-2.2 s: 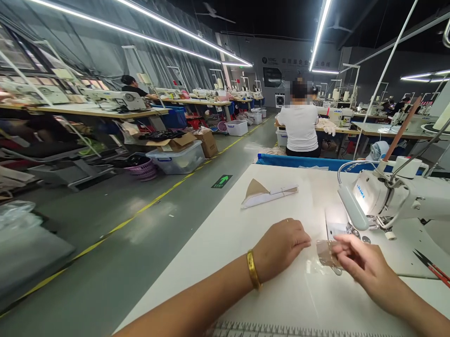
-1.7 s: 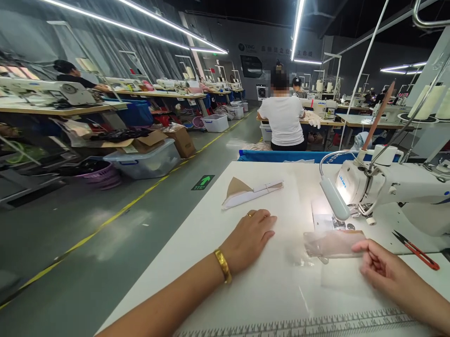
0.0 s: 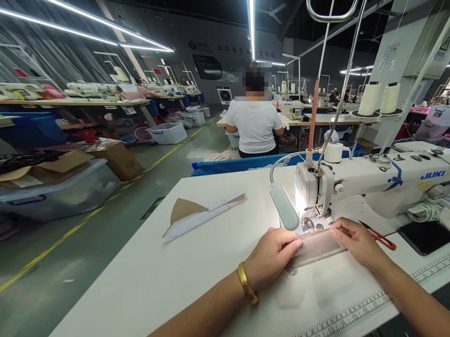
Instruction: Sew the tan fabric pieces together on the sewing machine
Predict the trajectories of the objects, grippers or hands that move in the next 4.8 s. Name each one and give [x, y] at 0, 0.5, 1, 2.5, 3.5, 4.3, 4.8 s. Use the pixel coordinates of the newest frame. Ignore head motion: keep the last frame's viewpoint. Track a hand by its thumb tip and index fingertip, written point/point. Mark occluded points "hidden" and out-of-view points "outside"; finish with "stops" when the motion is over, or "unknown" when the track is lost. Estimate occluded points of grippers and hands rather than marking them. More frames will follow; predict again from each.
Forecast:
sheer white fabric piece: [316, 246] [316, 246] [317, 244] [299, 251] [301, 249] [303, 246] [304, 248]
left hand: [301, 241]/[288, 259] [302, 243]/[297, 258] [306, 244]/[298, 260] [305, 241]/[297, 245] [296, 231]/[296, 235] [300, 243]/[301, 254] [306, 249]/[313, 251]
right hand: [331, 230]/[337, 240] [332, 229]/[338, 238] [331, 247]/[335, 248] [338, 270]/[329, 268] [315, 288]/[318, 301] [316, 296]/[322, 309] [318, 294]/[326, 307]

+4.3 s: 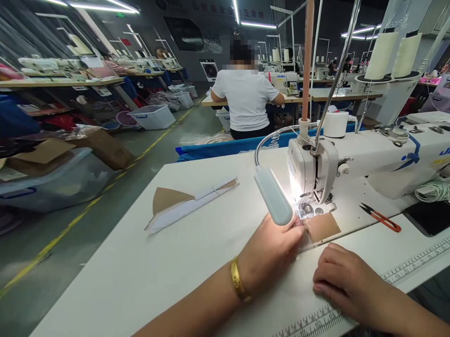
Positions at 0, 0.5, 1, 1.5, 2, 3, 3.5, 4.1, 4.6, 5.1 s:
left hand: [297, 231]/[299, 241] [303, 237]/[311, 238] [303, 236]/[307, 241] [301, 234]/[302, 230] [299, 227]/[299, 222] [298, 231]/[300, 235] [298, 237]/[299, 246] [303, 244]/[297, 253] [291, 245]/[290, 253] [288, 239]/[293, 246]
right hand: [315, 283]/[322, 295] [317, 282]/[326, 294] [321, 271]/[318, 274] [315, 243]/[310, 247] [314, 235]/[305, 235] [313, 233]/[306, 237] [313, 234]/[302, 231] [316, 236]/[308, 243] [316, 240]/[305, 248] [319, 241]/[308, 250]

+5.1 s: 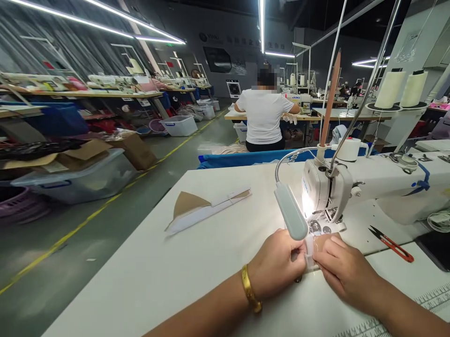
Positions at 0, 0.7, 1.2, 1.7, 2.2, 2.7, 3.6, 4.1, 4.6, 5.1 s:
sheer white fabric piece: [309, 252] [311, 253] [311, 251] [311, 252] [311, 249] [312, 247] [313, 245] [312, 245] [312, 244] [310, 237]
left hand: [296, 255]/[301, 263] [303, 257]/[307, 268] [305, 256]/[307, 271] [307, 255]/[309, 268] [307, 253]/[311, 266] [308, 249]/[312, 260] [310, 247]/[313, 259] [307, 251]/[310, 266] [304, 253]/[305, 267] [307, 237]/[308, 249]
right hand: [327, 261]/[315, 270] [326, 270]/[320, 279] [326, 268]/[322, 280] [325, 264]/[313, 270] [326, 265]/[320, 277] [325, 259]/[313, 265] [327, 258]/[320, 268] [326, 256]/[318, 266] [325, 255]/[319, 265] [321, 246]/[312, 245]

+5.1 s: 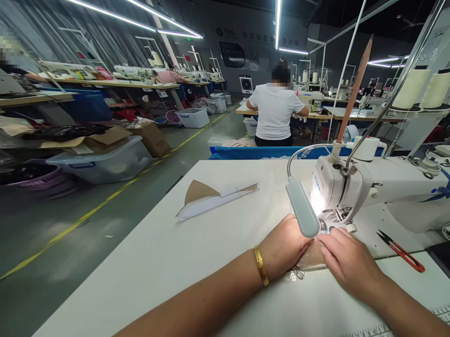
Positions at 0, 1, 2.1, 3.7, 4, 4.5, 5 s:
sheer white fabric piece: hidden hidden [308, 265] [327, 253] [324, 246] [305, 253] [303, 252]
left hand: [314, 235]/[314, 247] [250, 225]/[254, 221] [296, 274]/[293, 277] unknown
right hand: [327, 245]/[317, 244] [333, 250]/[325, 242] [315, 283]/[305, 265] [340, 269]/[348, 270] [334, 245]/[342, 251] [330, 310]/[322, 301] [324, 314]/[320, 322]

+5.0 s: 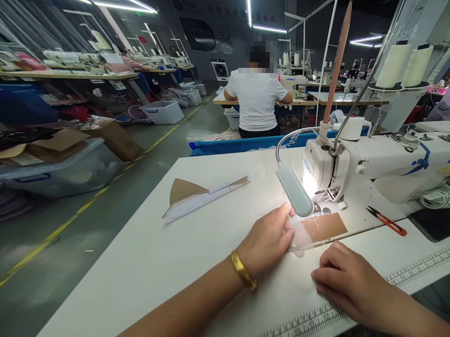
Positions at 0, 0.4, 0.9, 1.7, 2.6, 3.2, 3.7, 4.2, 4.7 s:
sheer white fabric piece: [299, 234] [301, 235] [300, 236] [306, 233] [308, 234] [307, 234] [307, 234] [310, 233] [311, 230]
left hand: [288, 232]/[290, 229] [296, 237]/[301, 242] [300, 239]/[296, 251] [305, 236]/[304, 238] [304, 228]/[305, 224] [305, 228]/[305, 225] [303, 227]/[304, 225] [305, 235]/[307, 240] [303, 236]/[304, 250]
right hand: [322, 283]/[319, 289] [330, 284]/[316, 290] [335, 299]/[316, 305] [323, 244]/[312, 243] [321, 233]/[312, 233] [321, 233]/[311, 233] [321, 233]/[311, 232] [320, 232]/[310, 229] [324, 232]/[316, 237]

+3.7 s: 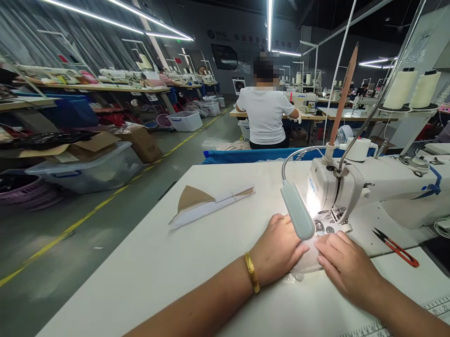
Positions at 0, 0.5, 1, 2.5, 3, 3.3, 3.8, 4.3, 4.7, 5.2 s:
sheer white fabric piece: [310, 255] [313, 253] [314, 250] [314, 252] [315, 249] [316, 246] [314, 247] [315, 245] [315, 244] [316, 242]
left hand: [305, 247]/[307, 244] [307, 256]/[309, 262] [306, 257]/[305, 273] [308, 258]/[310, 274] unknown
right hand: [324, 255]/[314, 253] [324, 254]/[313, 249] [328, 254]/[319, 259] [329, 272]/[323, 280] [329, 262]/[317, 267] [331, 265]/[326, 277] [331, 267]/[326, 280] [330, 266]/[323, 276] [329, 257]/[315, 260] [332, 255]/[321, 259]

